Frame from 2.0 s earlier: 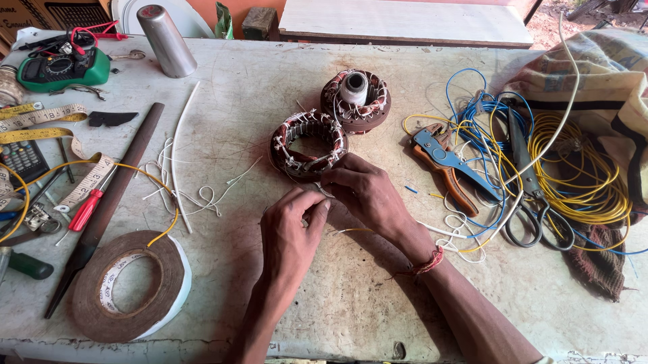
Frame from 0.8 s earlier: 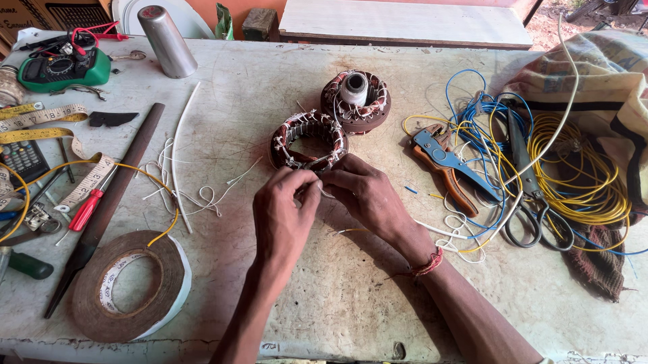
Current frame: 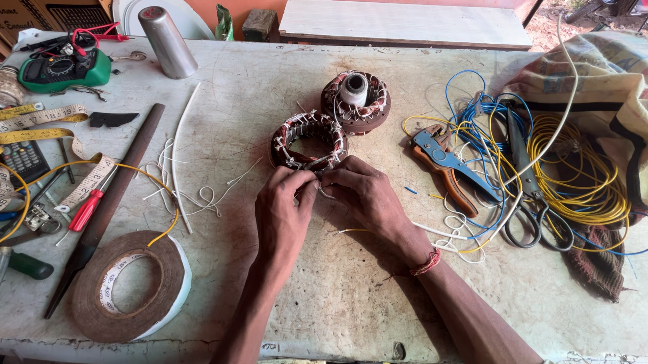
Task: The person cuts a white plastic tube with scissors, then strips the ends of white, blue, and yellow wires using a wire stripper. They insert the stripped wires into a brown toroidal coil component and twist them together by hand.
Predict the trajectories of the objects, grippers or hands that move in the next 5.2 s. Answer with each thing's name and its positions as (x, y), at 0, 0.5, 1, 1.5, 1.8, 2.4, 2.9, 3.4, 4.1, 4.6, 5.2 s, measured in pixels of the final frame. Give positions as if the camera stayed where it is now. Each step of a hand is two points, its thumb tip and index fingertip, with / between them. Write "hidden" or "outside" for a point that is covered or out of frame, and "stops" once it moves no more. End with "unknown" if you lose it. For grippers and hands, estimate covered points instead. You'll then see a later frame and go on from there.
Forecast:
left hand: (317, 183)/(312, 177) (317, 183)/(315, 181) (320, 202)/(319, 199) (315, 178)/(311, 180) (322, 206)/(318, 207) (309, 181)/(306, 183) (324, 209)/(319, 207) (340, 207)/(342, 184) (321, 200)/(322, 183) (314, 204)/(312, 199) (315, 180)/(314, 180)

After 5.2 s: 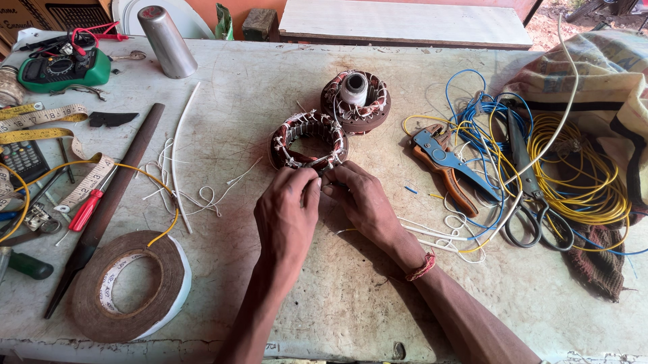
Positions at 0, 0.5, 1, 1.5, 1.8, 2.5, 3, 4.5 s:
left hand: (314, 180)/(314, 180) (323, 200)/(322, 198) (310, 189)/(310, 190) (320, 192)/(317, 191) (318, 180)/(319, 186) (317, 193)/(321, 194) (320, 199)/(320, 195) (318, 185)/(316, 189)

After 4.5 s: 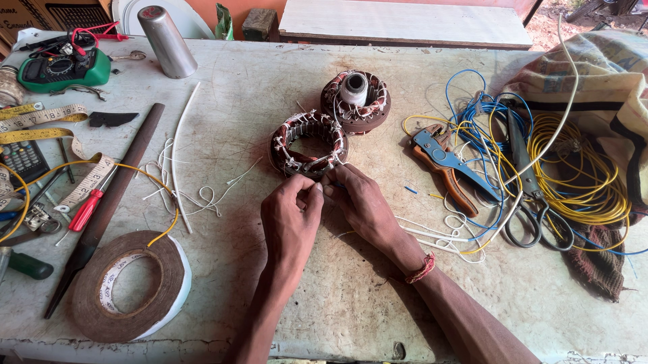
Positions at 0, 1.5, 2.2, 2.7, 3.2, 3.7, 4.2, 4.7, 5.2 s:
left hand: (317, 185)/(316, 189) (318, 195)/(317, 178) (324, 189)/(321, 182) (321, 200)/(315, 187) (318, 196)/(315, 184) (321, 194)/(328, 196) (319, 196)/(319, 192) (316, 191)/(316, 192) (317, 186)/(315, 189)

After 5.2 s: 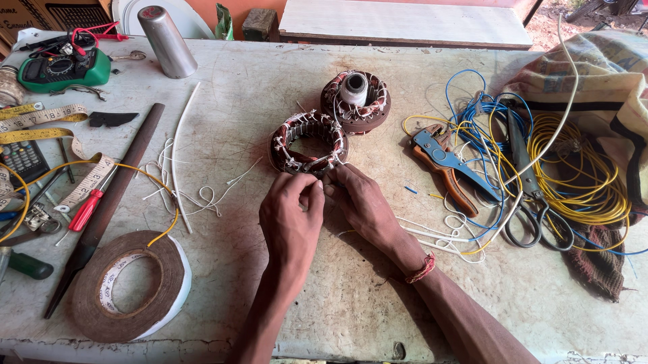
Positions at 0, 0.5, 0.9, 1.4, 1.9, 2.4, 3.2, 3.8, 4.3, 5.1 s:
left hand: (317, 186)/(315, 189) (326, 200)/(326, 203) (329, 207)/(329, 191) (315, 198)/(322, 179) (318, 188)/(315, 188) (322, 195)/(322, 185) (319, 195)/(317, 187) (318, 186)/(316, 178) (321, 188)/(321, 189) (312, 206)/(321, 176)

